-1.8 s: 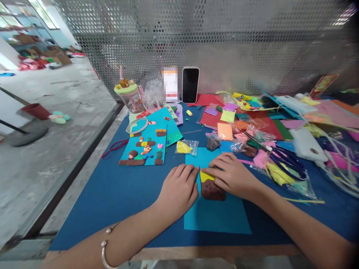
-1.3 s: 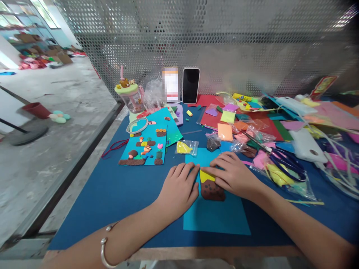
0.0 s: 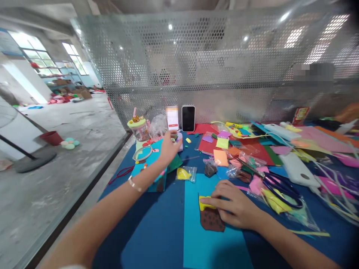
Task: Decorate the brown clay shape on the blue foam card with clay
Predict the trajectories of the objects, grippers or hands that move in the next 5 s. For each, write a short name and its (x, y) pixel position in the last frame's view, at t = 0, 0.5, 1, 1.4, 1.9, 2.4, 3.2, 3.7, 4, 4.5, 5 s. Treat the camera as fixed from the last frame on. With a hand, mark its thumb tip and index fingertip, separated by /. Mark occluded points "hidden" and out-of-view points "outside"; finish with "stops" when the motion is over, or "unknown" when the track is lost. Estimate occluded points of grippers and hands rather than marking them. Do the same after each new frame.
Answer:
small plastic bag of black clay: (210, 170) (210, 170) (210, 170) (210, 170) (210, 170) (210, 170) (210, 170) (206, 179) (206, 182) (209, 187) (208, 194)
left hand: (180, 139)/(179, 133) (176, 113)/(169, 110) (178, 115)/(164, 108) (190, 172)/(196, 165) (196, 215)/(201, 201) (196, 215)/(200, 201) (201, 196)/(209, 192) (199, 185)/(194, 173) (202, 187)/(197, 193) stops
right hand: (219, 203)/(200, 201) (221, 191)/(204, 187) (222, 188)/(207, 183) (226, 181)/(215, 177) (225, 202)/(214, 191) (224, 202)/(215, 194) (222, 184)/(215, 171) (212, 175)/(205, 172) (205, 187)/(204, 180) (206, 185)/(207, 181) (205, 187)/(207, 188)

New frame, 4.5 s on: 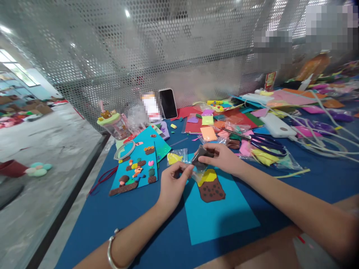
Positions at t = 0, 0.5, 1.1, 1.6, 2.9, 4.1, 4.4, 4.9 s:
small plastic bag of black clay: (200, 161) (200, 168) (197, 167) (190, 164) (191, 134) (190, 140) stops
left hand: (194, 164)/(191, 174) (193, 165)/(191, 173) (195, 165)/(193, 174) (199, 167)/(200, 172) (189, 140)/(186, 141) (212, 146)/(215, 144) (201, 174)/(213, 169) (207, 179)/(214, 174)
right hand: (197, 160)/(197, 157) (196, 162)/(199, 163) (194, 165)/(197, 164) (195, 172)/(197, 169) (244, 110)/(234, 116) (244, 125)/(238, 120) (246, 121)/(239, 116) (230, 127)/(221, 126)

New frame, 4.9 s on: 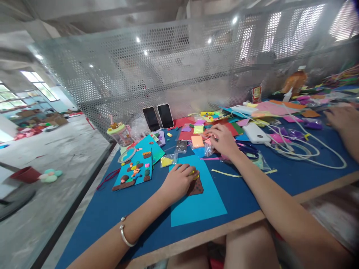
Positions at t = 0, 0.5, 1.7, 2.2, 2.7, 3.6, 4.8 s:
left hand: (192, 179)/(198, 175) (186, 176)/(193, 175) (182, 179)/(192, 176) (180, 183)/(191, 177) (180, 180)/(190, 175) (182, 181)/(190, 175) (187, 183)/(194, 174)
right hand: (211, 136)/(204, 135) (206, 172)/(199, 173) (206, 172)/(193, 172) (204, 174)/(195, 173) (204, 174)/(194, 175) (204, 174)/(190, 173) (206, 177)/(195, 177)

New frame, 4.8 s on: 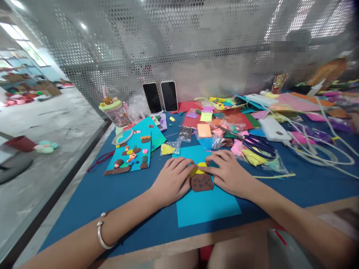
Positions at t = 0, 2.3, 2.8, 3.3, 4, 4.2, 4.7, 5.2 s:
small plastic bag of yellow clay: (169, 149) hidden (170, 148) (185, 166) (180, 166) (179, 163) (186, 146) (201, 134)
left hand: (190, 176)/(197, 167) (165, 153)/(170, 150) (164, 152)/(168, 152) (179, 167)/(180, 167) (172, 158)/(172, 159) (170, 156)/(172, 159) (180, 143)/(181, 140) (182, 138)/(183, 133)

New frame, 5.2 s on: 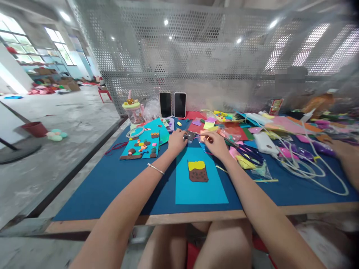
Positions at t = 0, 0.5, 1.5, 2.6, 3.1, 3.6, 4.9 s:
small plastic bag of black clay: (190, 136) (190, 136) (190, 136) (190, 136) (190, 136) (190, 136) (199, 142)
small plastic bag of yellow clay: (202, 136) (214, 129) stops
left hand: (186, 140)/(187, 136) (183, 166)/(190, 161) (186, 167)/(192, 163) (186, 165)/(191, 163) (183, 166)/(190, 163) (184, 166)/(191, 162) (204, 145)/(201, 148)
right hand: (204, 139)/(199, 136) (201, 149)/(193, 148) (202, 154)/(193, 155) (202, 156)/(193, 155) (203, 162)/(191, 162) (202, 161)/(191, 160) (202, 141)/(204, 149)

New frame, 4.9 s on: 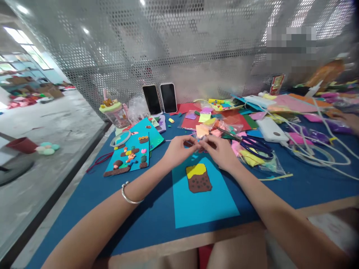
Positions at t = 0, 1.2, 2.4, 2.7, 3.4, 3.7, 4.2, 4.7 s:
small plastic bag of black clay: (195, 142) (195, 147) (195, 146) (195, 147) (177, 145) (178, 145) (178, 148) (178, 148)
left hand: (201, 146)/(199, 150) (200, 159)/(198, 139) (197, 154)/(195, 138) (198, 156)/(196, 139) (176, 148)/(175, 133) (180, 152)/(178, 130) (187, 143)/(191, 138) (201, 152)/(201, 150)
right hand: (198, 142)/(201, 150) (207, 145)/(208, 144) (205, 144)/(203, 143) (201, 148)/(201, 145) (210, 136)/(207, 137) (205, 141)/(205, 140) (203, 143)/(203, 145) (200, 150)/(197, 155)

